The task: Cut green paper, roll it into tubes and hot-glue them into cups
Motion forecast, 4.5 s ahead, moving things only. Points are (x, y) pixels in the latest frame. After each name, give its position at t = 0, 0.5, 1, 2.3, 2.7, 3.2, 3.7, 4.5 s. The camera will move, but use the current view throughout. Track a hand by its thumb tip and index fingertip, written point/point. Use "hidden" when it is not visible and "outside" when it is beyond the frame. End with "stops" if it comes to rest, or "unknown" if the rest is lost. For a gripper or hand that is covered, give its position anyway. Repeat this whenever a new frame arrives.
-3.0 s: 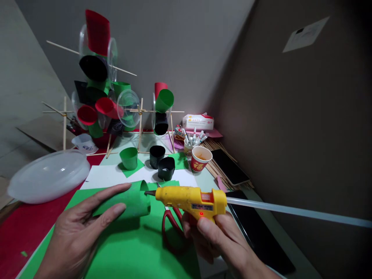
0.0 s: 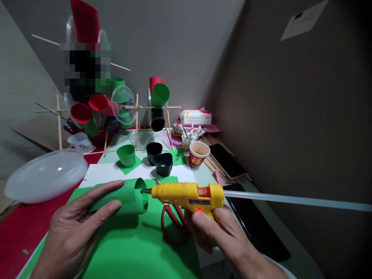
right hand: (190, 208)/(186, 233) (189, 206)/(180, 223) (189, 210)/(181, 222) (189, 211)/(194, 241) (189, 216)/(197, 249) (187, 215)/(182, 233) (189, 220)/(191, 245) (186, 213)/(178, 227)

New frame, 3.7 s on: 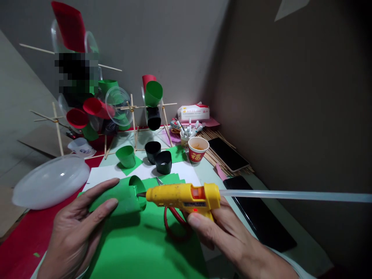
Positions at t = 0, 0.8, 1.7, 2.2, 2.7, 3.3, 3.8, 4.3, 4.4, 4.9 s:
green paper tube: (121, 196) (120, 194) (111, 191) (106, 189) (125, 205) (148, 226) (148, 221) stops
yellow hot glue gun: (187, 197) (184, 197) (212, 161) (182, 187) stops
right hand: (188, 215)/(193, 239) (183, 209)/(179, 223) (212, 171)/(205, 191) (185, 196)/(201, 211) (171, 196)/(177, 193) (168, 205)/(158, 204) (170, 208)/(161, 205) (174, 207)/(157, 206) (173, 208)/(156, 205) (170, 208)/(156, 205)

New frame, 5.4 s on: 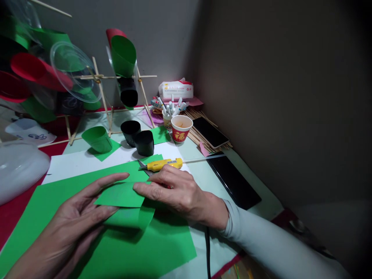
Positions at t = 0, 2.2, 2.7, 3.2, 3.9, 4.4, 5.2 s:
green paper tube: (127, 205) (121, 192) (135, 187) (141, 220) (138, 238) (140, 234) (139, 208)
left hand: (121, 205)/(118, 174) (112, 194)/(103, 185) (128, 199)/(118, 188) (112, 207)/(119, 189) (122, 218)/(132, 213) (127, 213)/(132, 216) (128, 205)/(128, 216)
right hand: (151, 186)/(134, 187) (139, 190)/(144, 187) (142, 187)/(148, 190) (150, 220)/(160, 220) (143, 225)/(144, 221) (143, 223)/(142, 216) (139, 210)/(138, 194)

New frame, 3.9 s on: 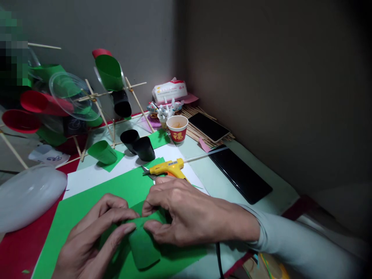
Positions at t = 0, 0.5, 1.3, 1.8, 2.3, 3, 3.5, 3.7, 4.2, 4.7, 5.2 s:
green paper tube: (143, 240) (145, 237) (142, 212) (138, 209) (128, 191) (145, 169) (156, 154) (150, 163) (137, 180) (129, 180) (107, 172)
left hand: (128, 223)/(136, 218) (132, 219)/(137, 221) (131, 210)/(133, 221) (132, 213)/(132, 224) (110, 193)/(102, 198) (123, 196)/(128, 180) (107, 193)/(109, 191) (112, 194)/(116, 194) (117, 195)/(127, 187) (124, 196)/(109, 203) (101, 191)/(87, 198)
right hand: (146, 228)/(147, 224) (146, 226)/(145, 220) (140, 215)/(136, 200) (142, 214)/(138, 211) (151, 169)/(154, 171) (153, 171)/(153, 157) (164, 152)/(164, 145) (158, 161)/(159, 152) (147, 186)/(142, 170) (152, 167)/(152, 150) (139, 161)/(148, 174)

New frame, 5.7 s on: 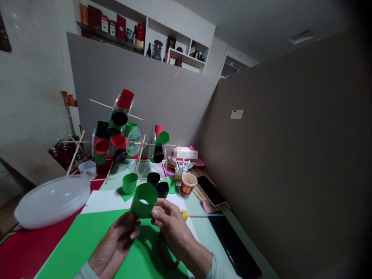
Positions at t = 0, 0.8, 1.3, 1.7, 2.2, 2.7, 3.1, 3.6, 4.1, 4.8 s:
green paper tube: (144, 201) (146, 206) (126, 208) (124, 215) (121, 218) (121, 218) (122, 220) (140, 219) (140, 218) (138, 223)
left hand: (136, 217)/(134, 213) (136, 212)/(136, 209) (116, 216)/(118, 216) (124, 225)/(130, 213) unknown
right hand: (150, 211)/(149, 205) (157, 210)/(160, 204) (152, 213)/(158, 212) (189, 187)/(190, 193) (192, 202)/(189, 204) (195, 204)/(192, 199) (165, 212)/(163, 208) (146, 220)/(151, 219) (148, 221)/(155, 231) (146, 223)/(156, 243)

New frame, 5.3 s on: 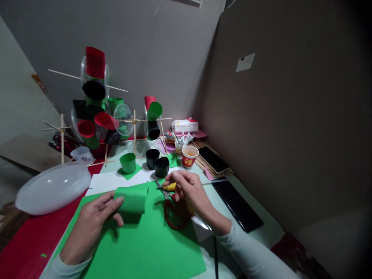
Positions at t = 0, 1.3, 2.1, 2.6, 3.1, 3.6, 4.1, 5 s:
green paper tube: (131, 200) (131, 206) (130, 207) (131, 212) (134, 205) (134, 203) (134, 201) (130, 203)
yellow hot glue gun: (173, 187) (190, 180) (180, 198) (179, 202) (177, 203) (173, 203) stops
left hand: (125, 194)/(121, 192) (117, 198)/(118, 191) (115, 201)/(112, 191) (114, 207)/(109, 196) (119, 207)/(115, 195) (120, 207)/(114, 197) (120, 207)/(112, 196) (117, 209)/(110, 197)
right hand: (171, 170)/(165, 182) (189, 202)/(188, 192) (175, 209)/(170, 203) (173, 214)/(167, 203) (169, 215)/(162, 207) (166, 215)/(159, 209) stops

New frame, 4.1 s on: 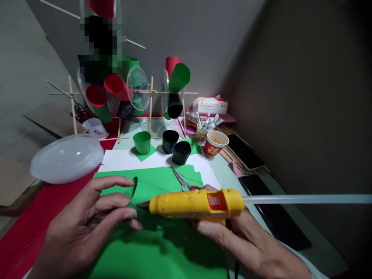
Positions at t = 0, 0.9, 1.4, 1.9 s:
left hand: (132, 201)/(124, 185) (129, 203)/(120, 187) (126, 203)/(116, 189) (126, 206)/(110, 188)
right hand: (194, 222)/(181, 207) (195, 227)/(179, 211) (197, 226)/(181, 212) (196, 229)/(182, 218)

